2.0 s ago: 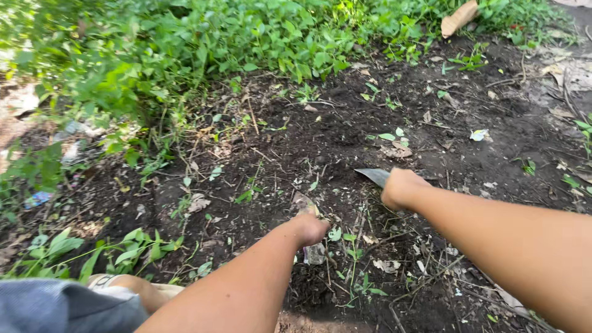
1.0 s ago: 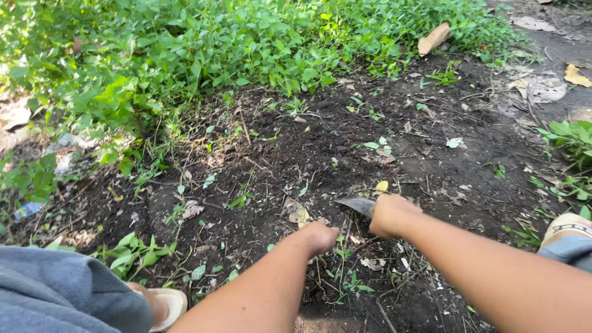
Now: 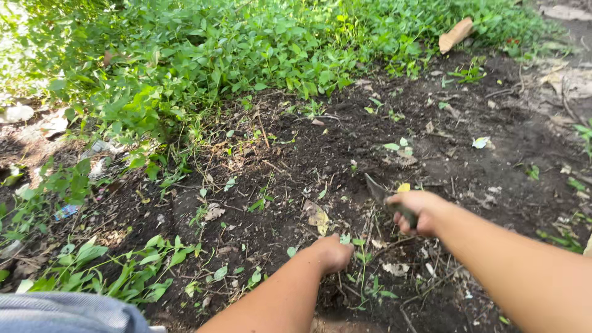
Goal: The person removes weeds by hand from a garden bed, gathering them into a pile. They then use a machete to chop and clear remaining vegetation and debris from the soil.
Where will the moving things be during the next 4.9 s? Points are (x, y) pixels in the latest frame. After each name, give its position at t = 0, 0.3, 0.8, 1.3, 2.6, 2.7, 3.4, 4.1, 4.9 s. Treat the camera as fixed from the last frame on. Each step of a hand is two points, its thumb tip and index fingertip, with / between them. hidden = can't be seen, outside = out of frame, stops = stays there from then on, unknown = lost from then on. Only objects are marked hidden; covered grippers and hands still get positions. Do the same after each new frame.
machete with dark handle: (388, 200) (397, 181) (389, 221) (358, 192) (348, 217) (349, 217) (412, 198) (407, 196) (383, 209)
left hand: (350, 245)/(334, 233) (347, 238)/(332, 228) (360, 241)/(345, 235) (337, 236)/(322, 224) (326, 239)/(310, 229) (327, 240)/(312, 229) (326, 245)/(311, 237) (327, 244)/(310, 234) (328, 215)/(324, 223)
right hand: (388, 206)/(390, 214) (420, 190)/(412, 183) (402, 256)/(400, 235) (373, 210)/(373, 197) (366, 243)/(367, 239) (363, 246)/(366, 241) (403, 225)/(410, 225) (400, 216)/(410, 220) (385, 215)/(393, 225)

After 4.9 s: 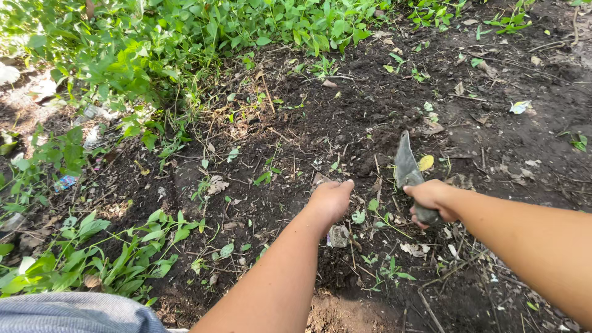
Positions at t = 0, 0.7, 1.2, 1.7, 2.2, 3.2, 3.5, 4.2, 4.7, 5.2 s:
machete with dark handle: (410, 178) (418, 192) (474, 121) (443, 172) (418, 214) (452, 155) (487, 96) (490, 95) (448, 139) (444, 192)
left hand: (350, 182)/(345, 190) (355, 183)/(355, 195) (356, 176)/(355, 186) (357, 173)/(358, 184) (357, 174)/(356, 185) (356, 175)/(356, 185) (357, 177)/(356, 194) (359, 182)/(357, 196) (360, 179)/(357, 193) (364, 176)/(361, 188)
right hand: (411, 185)/(419, 195) (421, 197)/(426, 209) (467, 156)/(475, 176) (447, 183)/(456, 200) (420, 221)/(422, 234) (458, 162)/(462, 179) (466, 133)/(484, 148) (467, 135)/(477, 149) (453, 148)/(456, 161) (442, 203)/(443, 211)

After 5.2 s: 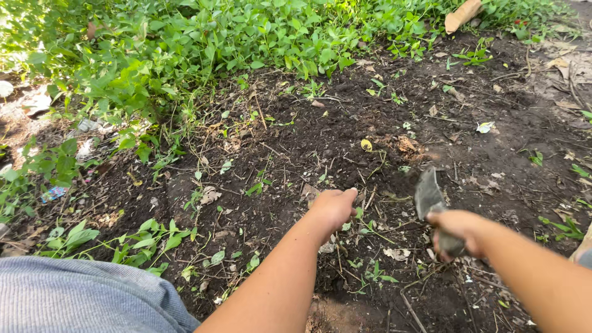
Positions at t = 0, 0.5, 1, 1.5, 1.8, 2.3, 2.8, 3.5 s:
machete with dark handle: (433, 205) (486, 144) (443, 189) (431, 226) (458, 146) (442, 194) (465, 136) (449, 112)
left hand: (352, 192)/(351, 204) (354, 190)/(353, 203) (353, 189)/(353, 201) (354, 190)/(354, 201) (352, 188)/(354, 200) (353, 190)/(352, 203) (349, 194)/(349, 205) (335, 196)/(335, 207)
right hand: (431, 217)/(433, 225) (461, 182)/(473, 199) (440, 204)/(445, 222) (424, 232)/(425, 243) (453, 166)/(461, 181) (434, 205)/(439, 223) (460, 151)/(464, 167) (444, 127)/(450, 139)

